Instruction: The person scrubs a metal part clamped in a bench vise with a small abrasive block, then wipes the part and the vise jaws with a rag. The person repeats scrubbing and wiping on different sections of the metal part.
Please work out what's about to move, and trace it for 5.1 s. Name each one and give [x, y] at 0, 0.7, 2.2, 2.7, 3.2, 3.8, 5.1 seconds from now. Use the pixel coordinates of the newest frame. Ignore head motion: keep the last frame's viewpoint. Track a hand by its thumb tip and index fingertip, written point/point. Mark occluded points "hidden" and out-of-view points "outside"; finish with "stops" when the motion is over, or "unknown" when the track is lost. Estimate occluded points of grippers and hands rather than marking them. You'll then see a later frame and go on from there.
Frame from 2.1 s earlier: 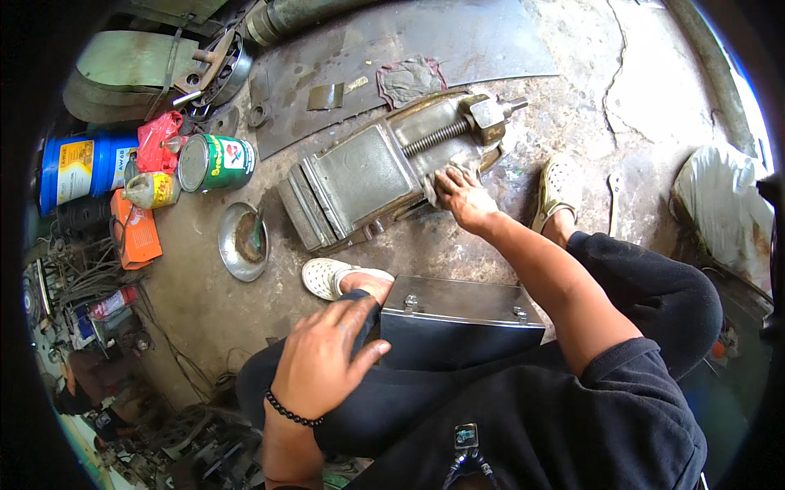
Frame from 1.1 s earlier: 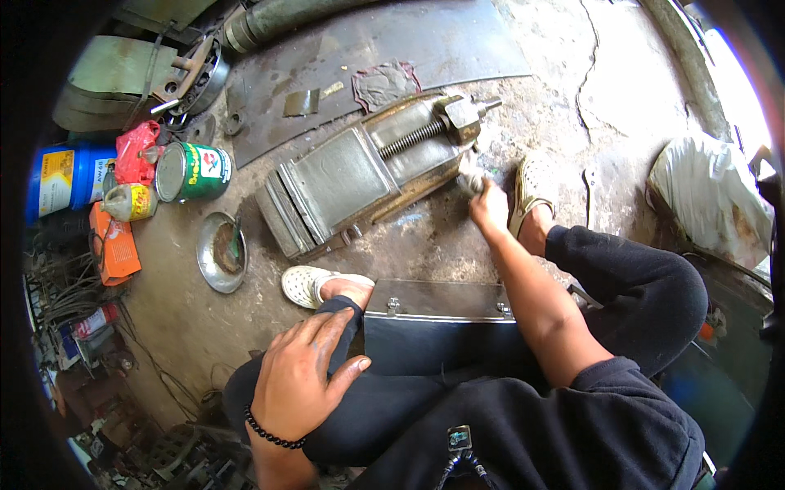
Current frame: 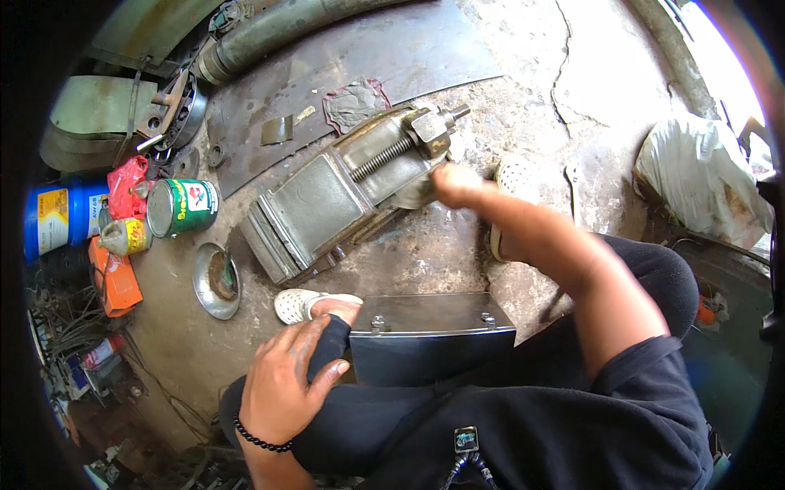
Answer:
dirty beige rag: [423, 190] [452, 138] [429, 110] [486, 84] [457, 140] [446, 172] [426, 195]
left hand: [343, 366]/[322, 321] [323, 300]/[306, 259] [327, 306]/[317, 260] [331, 300]/[320, 255] [339, 293]/[323, 254] [338, 295]/[325, 255] [338, 307]/[322, 262]
right hand: [439, 181]/[441, 171] [471, 166]/[456, 147] [426, 101]/[424, 98] [493, 80]/[491, 79] [465, 132]/[454, 132] [444, 199]/[441, 174] [449, 201]/[423, 186]

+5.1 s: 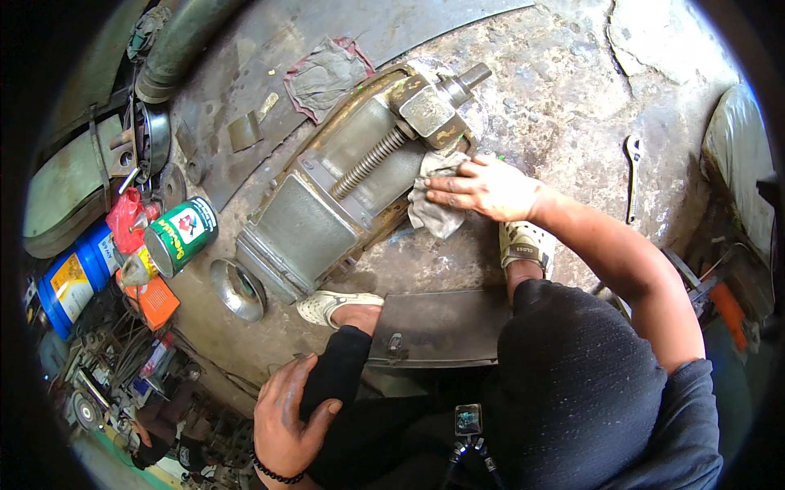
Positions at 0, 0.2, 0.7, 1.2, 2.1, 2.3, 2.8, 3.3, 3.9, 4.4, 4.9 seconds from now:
dirty beige rag: [439, 196] [466, 157] [540, 85] [416, 193] [460, 253] [446, 250] [428, 233] [376, 181] [379, 224] [397, 250] [367, 254]
left hand: [336, 403]/[310, 358] [337, 402]/[311, 354] [331, 419]/[300, 375] [274, 459]/[240, 436] [252, 444]/[228, 423] [253, 441]/[234, 423] outside/[239, 479] [254, 473]/[228, 466] [267, 482]/[235, 459] stops
right hand: [471, 200]/[433, 184] [487, 170]/[451, 155] [585, 107]/[558, 65] [430, 181]/[405, 165] [452, 254]/[454, 239] [439, 248]/[440, 236] [427, 231]/[424, 224] [363, 200]/[381, 179] [373, 228]/[385, 198] [390, 244]/[386, 220] [371, 251]/[369, 240]

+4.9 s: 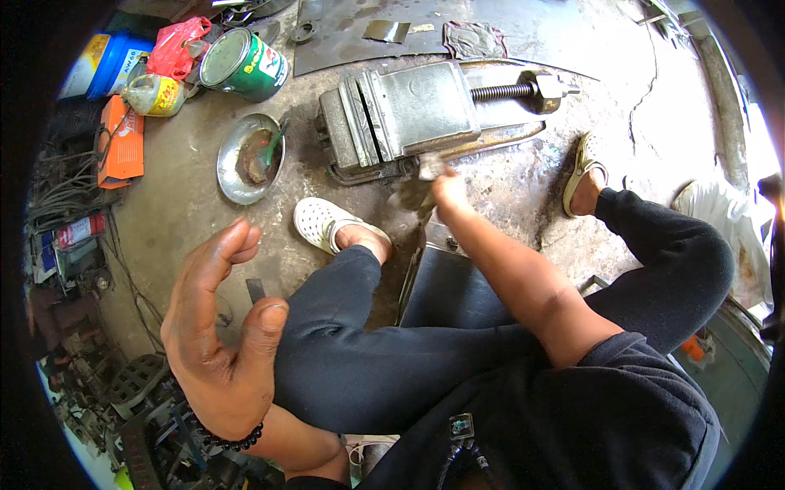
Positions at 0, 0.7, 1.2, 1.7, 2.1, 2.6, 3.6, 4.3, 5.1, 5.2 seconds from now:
dirty beige rag: [424, 175] [449, 154] [399, 194] [545, 128] [534, 138] [488, 145] [453, 160] [440, 181] [572, 113] [572, 107]
left hand: [290, 302]/[229, 224] [276, 315]/[222, 246] [278, 320]/[227, 250] [258, 315]/[217, 256] [291, 324]/[255, 268] [325, 332]/[279, 262] [347, 311]/[303, 247] [360, 252]/[333, 191] [587, 141]/[578, 128] [596, 171]/[586, 152]
right hand: [435, 170]/[430, 165] [465, 136]/[458, 132] [423, 179]/[413, 172] [544, 133]/[557, 119] [518, 145]/[532, 130] [487, 165]/[480, 150] [442, 172]/[451, 152] [451, 196]/[446, 185] [566, 108]/[560, 116] [573, 109]/[570, 107]

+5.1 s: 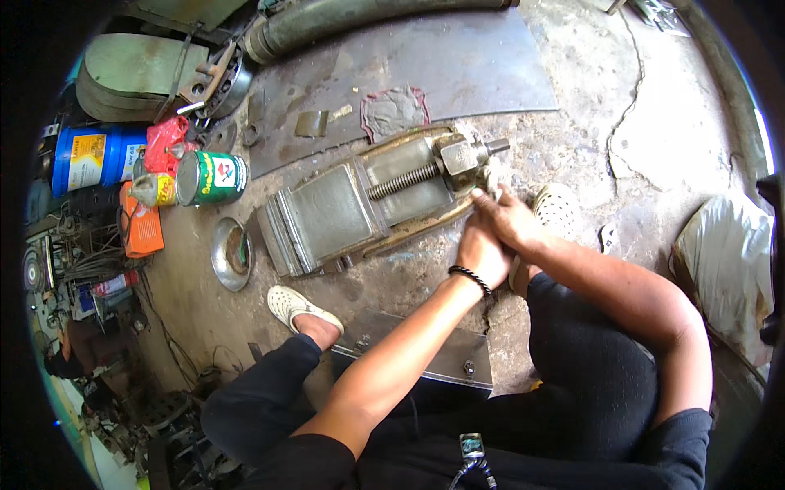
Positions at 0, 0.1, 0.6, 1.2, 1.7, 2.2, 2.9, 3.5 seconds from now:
dirty beige rag: [492, 183] [500, 170] [490, 192] [456, 148] [465, 153] [469, 161] [433, 235] [475, 207]
left hand: [505, 220]/[498, 203] [522, 255]/[515, 228] [282, 311]/[272, 273] [316, 328]/[312, 284] [323, 330]/[317, 281] [353, 331]/[348, 285] [363, 311]/[353, 274] [459, 229]/[475, 210]
right hand: [479, 182]/[489, 183] [495, 176]/[503, 168] [500, 203]/[488, 189] [482, 166]/[463, 148] [482, 170]/[460, 152] [483, 178]/[461, 165] [437, 248]/[434, 233] [563, 188]/[556, 169]

